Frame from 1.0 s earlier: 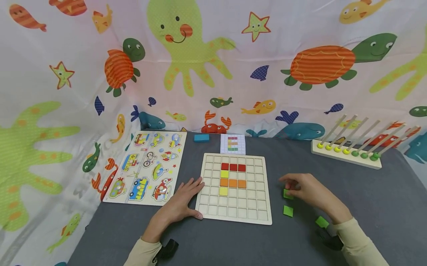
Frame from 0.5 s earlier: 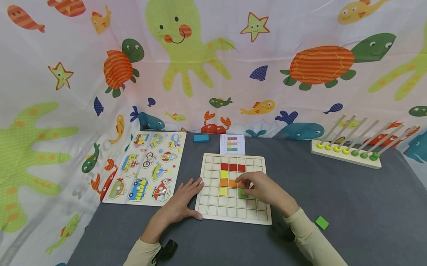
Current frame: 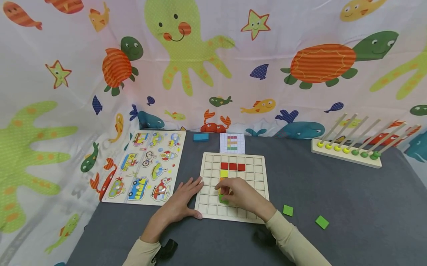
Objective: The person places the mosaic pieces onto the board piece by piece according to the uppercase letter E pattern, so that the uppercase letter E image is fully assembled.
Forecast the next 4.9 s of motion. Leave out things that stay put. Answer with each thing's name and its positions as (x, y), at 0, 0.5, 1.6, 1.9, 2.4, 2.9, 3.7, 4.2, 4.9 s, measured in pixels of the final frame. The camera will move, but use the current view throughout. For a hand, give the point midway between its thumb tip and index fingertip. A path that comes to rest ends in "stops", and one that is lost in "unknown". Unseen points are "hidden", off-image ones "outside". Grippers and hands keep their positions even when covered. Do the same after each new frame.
green square mosaic tile: (288, 211) (288, 211) (288, 211) (287, 210) (283, 205) (248, 197) (232, 201) stops
right hand: (220, 194) (219, 196) (285, 201) (283, 207) (279, 198) (246, 193) (229, 197) (256, 189) (311, 212)

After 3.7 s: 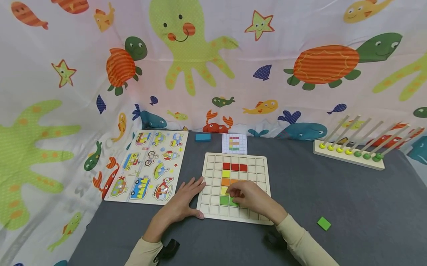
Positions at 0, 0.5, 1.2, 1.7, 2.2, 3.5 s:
green square mosaic tile: (324, 223) (324, 223) (323, 222) (326, 216) (312, 204) (244, 202)
right hand: (231, 197) (258, 190) (313, 214) (319, 211) (307, 198) (240, 196)

